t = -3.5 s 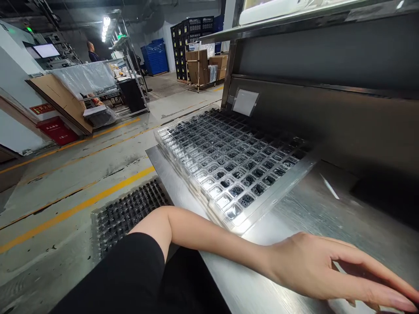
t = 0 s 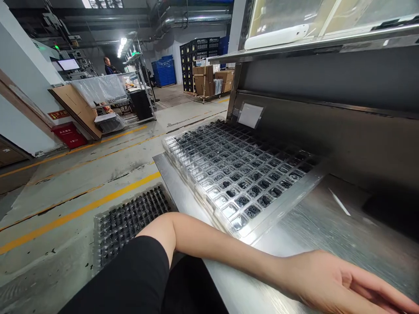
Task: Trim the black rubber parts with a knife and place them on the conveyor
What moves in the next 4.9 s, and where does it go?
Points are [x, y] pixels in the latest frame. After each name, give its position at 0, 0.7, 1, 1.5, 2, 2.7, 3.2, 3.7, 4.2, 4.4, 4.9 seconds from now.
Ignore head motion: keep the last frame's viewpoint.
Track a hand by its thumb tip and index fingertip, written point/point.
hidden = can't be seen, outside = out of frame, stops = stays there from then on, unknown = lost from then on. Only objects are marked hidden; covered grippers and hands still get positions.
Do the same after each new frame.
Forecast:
black rubber part: hidden hidden outside outside outside outside outside outside outside [418, 308] outside

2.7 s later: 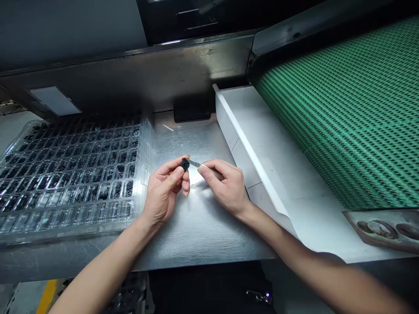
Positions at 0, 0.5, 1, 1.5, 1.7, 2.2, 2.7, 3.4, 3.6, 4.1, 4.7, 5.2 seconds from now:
small trimming knife: [202, 167] [201, 172] [200, 172] [200, 172] [202, 169] [211, 170] [214, 164] [204, 174] [205, 178] [201, 178] stops
black rubber part: [185, 164] [184, 163] [185, 163] [187, 163] [185, 165] [187, 177] hidden hidden hidden hidden hidden hidden
left hand: [186, 166]/[187, 156] [185, 166]/[186, 155] [187, 167]/[187, 157] [187, 167]/[188, 157] [187, 167]/[188, 158] [192, 185]/[197, 173] [185, 184]/[191, 174] [73, 190]/[78, 187] [55, 190]/[60, 180] [71, 193]/[77, 191] [72, 195]/[71, 195] [73, 195]/[73, 192]
right hand: [199, 168]/[200, 175] [196, 171]/[199, 177] [196, 171]/[199, 178] [196, 170]/[199, 177] [200, 169]/[200, 175] [196, 175]/[207, 171] [202, 171]/[209, 170] [195, 181]/[199, 178] [194, 181]/[198, 180] [193, 182]/[195, 181] stops

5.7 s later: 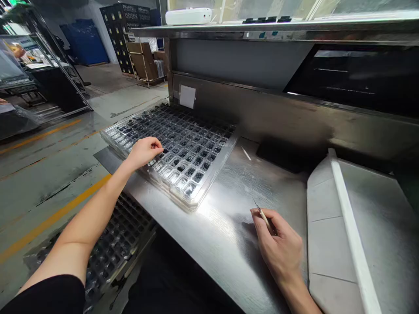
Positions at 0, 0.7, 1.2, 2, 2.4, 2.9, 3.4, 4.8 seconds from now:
small trimming knife: [263, 215] [260, 216] [256, 213] [255, 214] [254, 214] [253, 213] [257, 214] [284, 209]
left hand: [162, 149]/[161, 150] [164, 151]/[164, 152] [162, 149]/[160, 151] [164, 151]/[165, 153] [164, 151]/[164, 154] [164, 150]/[164, 153] [172, 149]/[174, 151] unknown
right hand: [256, 213]/[252, 214] [252, 214]/[249, 216] [251, 213]/[247, 216] [248, 213]/[245, 217] [248, 214]/[246, 218] [248, 214]/[246, 218] [252, 213]/[248, 215] [270, 205]/[259, 208]

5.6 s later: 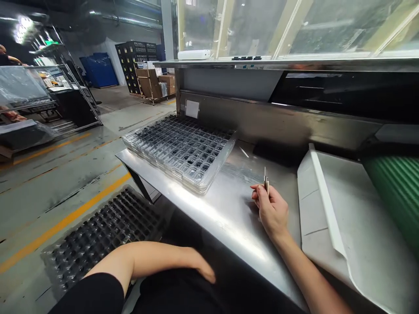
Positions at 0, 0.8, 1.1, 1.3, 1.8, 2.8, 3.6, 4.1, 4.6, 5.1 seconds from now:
small trimming knife: [266, 183] [260, 183] [259, 183] [256, 182] [255, 185] [251, 184] [252, 188] [249, 188] stops
left hand: [230, 286]/[226, 287] outside/[201, 308] outside outside/[204, 310] outside [225, 312]/[211, 307] [229, 306]/[208, 305] [228, 299]/[204, 300] [230, 298]/[213, 300] [227, 281]/[227, 283]
right hand: [259, 184]/[252, 188] [254, 186]/[248, 190] [252, 186]/[247, 190] [251, 187]/[247, 192] [250, 188]/[245, 192] [247, 188]/[243, 191] [246, 189]/[242, 193] [246, 187]/[245, 195] [247, 189]/[242, 194] [248, 189]/[242, 193]

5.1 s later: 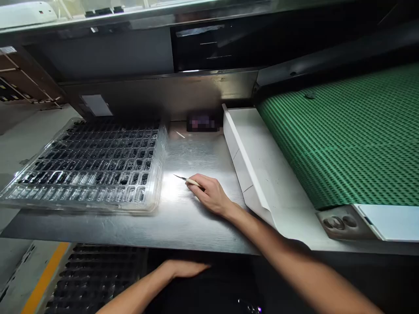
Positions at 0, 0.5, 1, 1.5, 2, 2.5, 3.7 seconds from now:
small trimming knife: [191, 181] [199, 175] [192, 175] [191, 175] stops
left hand: [211, 264]/[214, 259] [171, 274]/[184, 268] [247, 123]/[252, 107] [329, 84]/[289, 80] [298, 82]/[284, 81] [296, 83]/[282, 88] outside
right hand: [189, 182]/[188, 188] [194, 173]/[191, 180] [189, 176]/[191, 180] [187, 178]/[188, 180] [184, 180]/[189, 182] [186, 181]/[187, 182] [187, 183]/[193, 187]

